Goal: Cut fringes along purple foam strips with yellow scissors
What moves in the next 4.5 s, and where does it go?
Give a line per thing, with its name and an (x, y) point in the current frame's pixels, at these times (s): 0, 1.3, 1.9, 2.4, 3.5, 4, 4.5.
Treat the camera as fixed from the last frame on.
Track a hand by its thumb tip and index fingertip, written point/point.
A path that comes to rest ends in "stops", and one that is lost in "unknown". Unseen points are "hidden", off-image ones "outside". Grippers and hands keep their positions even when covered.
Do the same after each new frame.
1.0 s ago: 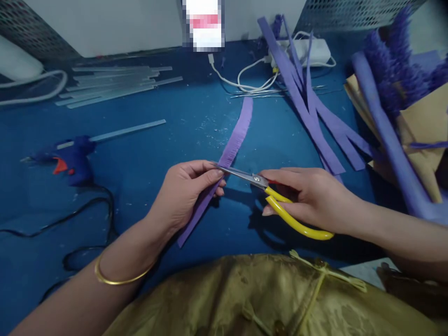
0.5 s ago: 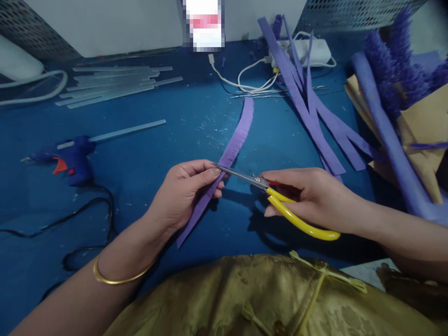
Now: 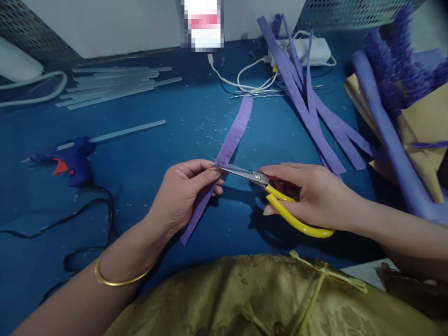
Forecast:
right hand: (260, 211)/(255, 179) (261, 210)/(257, 191) (260, 209)/(260, 193) (261, 208)/(259, 193) (259, 212)/(255, 183) (260, 209)/(259, 191) (261, 209)/(259, 190)

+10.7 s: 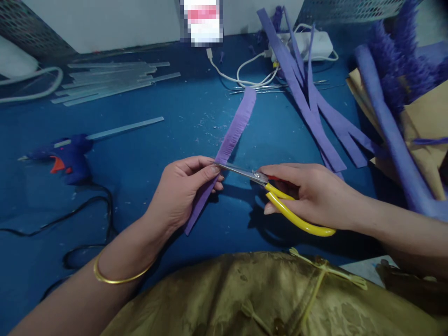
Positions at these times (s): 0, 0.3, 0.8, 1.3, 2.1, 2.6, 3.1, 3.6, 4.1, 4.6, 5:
yellow-handled scissors: (272, 189) (272, 190) (272, 191) (269, 192) (256, 182) (239, 157) (247, 164) (247, 170) (250, 167) (249, 168) (252, 171)
fringed purple strip: (221, 159) (221, 159) (223, 161) (220, 162) (216, 156) (210, 153) (205, 150) (203, 158) (207, 161) (208, 162) (210, 163)
left hand: (225, 168)/(222, 167) (224, 169)/(222, 167) (225, 171)/(223, 171) (225, 166)/(222, 172) (219, 156)/(221, 150) unknown
right hand: (259, 208)/(256, 182) (261, 207)/(258, 187) (260, 208)/(256, 183) (256, 205)/(262, 195) (252, 191)/(252, 174) (240, 171)/(238, 154) (242, 174)/(242, 159) (236, 185)/(236, 155) (241, 182)/(240, 158) (240, 181)/(240, 158) (242, 184)/(241, 162)

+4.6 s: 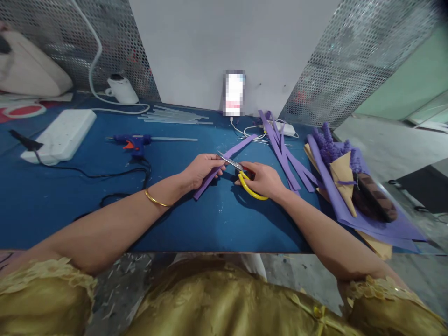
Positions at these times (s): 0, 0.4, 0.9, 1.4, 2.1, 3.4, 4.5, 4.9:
yellow-handled scissors: (243, 175) (244, 176) (248, 175) (251, 181) stops
right hand: (236, 180)/(238, 169) (237, 181)/(239, 171) (240, 183)/(240, 171) (242, 191)/(241, 173) (243, 191)/(241, 175) (244, 192)/(243, 185) (242, 192)/(242, 177) (243, 193)/(243, 181)

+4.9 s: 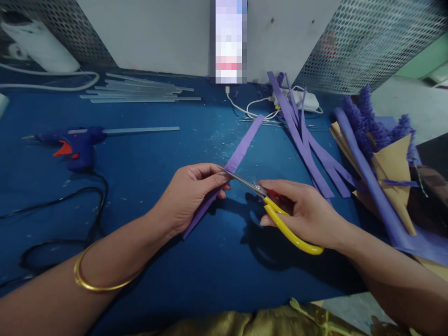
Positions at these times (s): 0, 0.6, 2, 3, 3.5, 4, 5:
right hand: (255, 220)/(253, 194) (255, 220)/(254, 198) (257, 222)/(253, 195) (257, 222)/(253, 198) (260, 221)/(259, 208) (260, 219)/(257, 204) (259, 221)/(254, 201)

